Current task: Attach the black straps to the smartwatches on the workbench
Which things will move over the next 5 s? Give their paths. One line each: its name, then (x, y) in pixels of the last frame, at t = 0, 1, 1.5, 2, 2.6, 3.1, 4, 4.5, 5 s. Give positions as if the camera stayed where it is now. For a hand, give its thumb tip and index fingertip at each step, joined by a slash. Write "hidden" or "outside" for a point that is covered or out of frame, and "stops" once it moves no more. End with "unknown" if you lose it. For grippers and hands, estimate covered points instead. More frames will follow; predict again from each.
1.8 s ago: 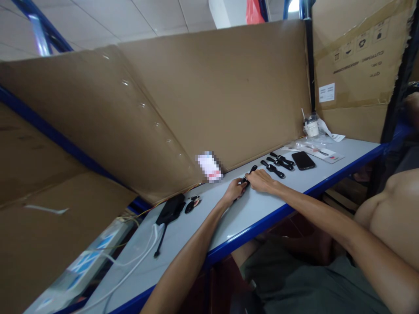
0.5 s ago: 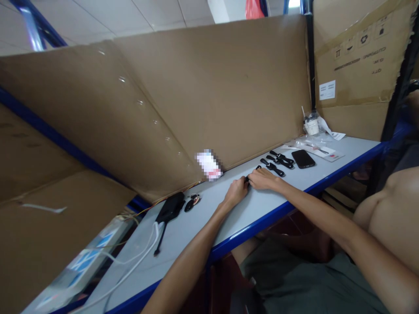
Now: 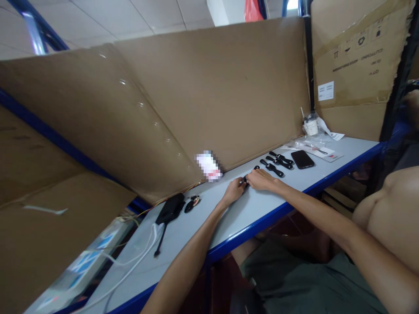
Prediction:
left hand: (247, 184)/(247, 185) (245, 184)/(247, 183) (246, 184)/(246, 184) (245, 184)/(244, 183) (245, 180)/(245, 180) (240, 176)/(244, 178) (243, 178)/(244, 179) stops
right hand: (250, 181)/(250, 181) (252, 180)/(250, 185) (252, 179)/(250, 183) (250, 178)/(249, 183) (250, 176)/(248, 180) (244, 172)/(245, 173) (244, 173)/(244, 177) (245, 174)/(247, 177) (243, 171)/(242, 172)

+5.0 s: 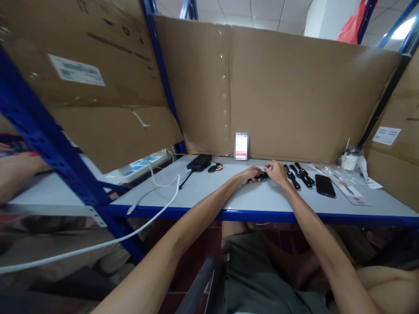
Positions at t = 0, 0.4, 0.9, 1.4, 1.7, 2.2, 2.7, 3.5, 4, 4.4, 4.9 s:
left hand: (263, 175)/(262, 176) (263, 175)/(262, 177) (263, 175)/(261, 178) (270, 177)/(262, 180) (271, 174)/(265, 179) (267, 170)/(263, 177) (266, 168)/(264, 176) stops

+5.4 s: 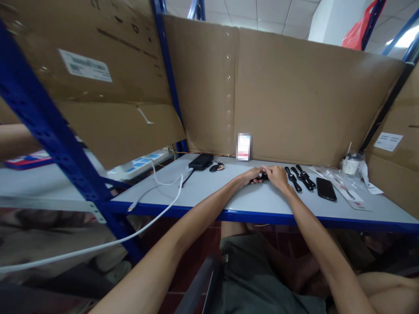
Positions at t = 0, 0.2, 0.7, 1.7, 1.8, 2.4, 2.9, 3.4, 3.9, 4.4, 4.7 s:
left hand: (267, 167)/(267, 177) (267, 167)/(267, 177) (265, 167)/(267, 177) (267, 167)/(269, 178) (267, 167)/(269, 178) (266, 173)/(263, 179) (266, 178)/(263, 180) (267, 179)/(262, 181) (265, 176)/(262, 180) (264, 173)/(261, 180) (264, 171)/(260, 177)
right hand: (264, 167)/(266, 174) (264, 167)/(266, 175) (265, 167)/(266, 174) (265, 167)/(266, 172) (265, 167)/(266, 172) (274, 164)/(275, 169) (269, 174)/(270, 176) (269, 177)/(269, 178) (270, 172)/(269, 174) stops

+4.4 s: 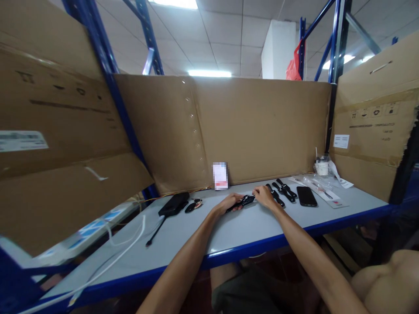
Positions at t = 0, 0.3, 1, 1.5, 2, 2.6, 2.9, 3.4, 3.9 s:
right hand: (254, 191)/(251, 194) (254, 191)/(251, 192) (251, 204)/(246, 195) (243, 205)/(250, 196) (245, 203)/(250, 196) (249, 203)/(246, 195) (255, 197)/(249, 194) stops

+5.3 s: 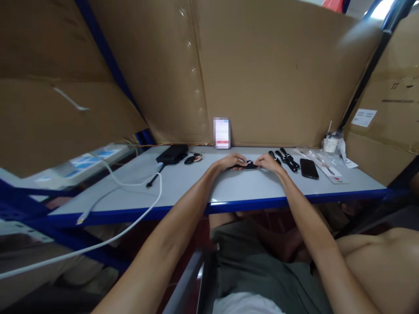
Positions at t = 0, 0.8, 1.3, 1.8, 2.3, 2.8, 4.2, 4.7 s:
black smartwatch with strap: (249, 165) (247, 165) (246, 164) (245, 165) (243, 167) (247, 155) (273, 158) (273, 158)
left hand: (249, 166)/(245, 167) (245, 166)/(244, 168) (244, 166)/(245, 168) (244, 166)/(244, 168) (245, 166)/(246, 167) (237, 151)/(237, 158) (299, 229)/(259, 245) (299, 232)/(256, 247)
right hand: (254, 163)/(255, 167) (248, 159)/(252, 162) (247, 162)/(250, 161) (246, 162)/(249, 159) (247, 160)/(250, 158) (260, 162)/(257, 160) (270, 256)/(275, 244) (273, 252)/(273, 237)

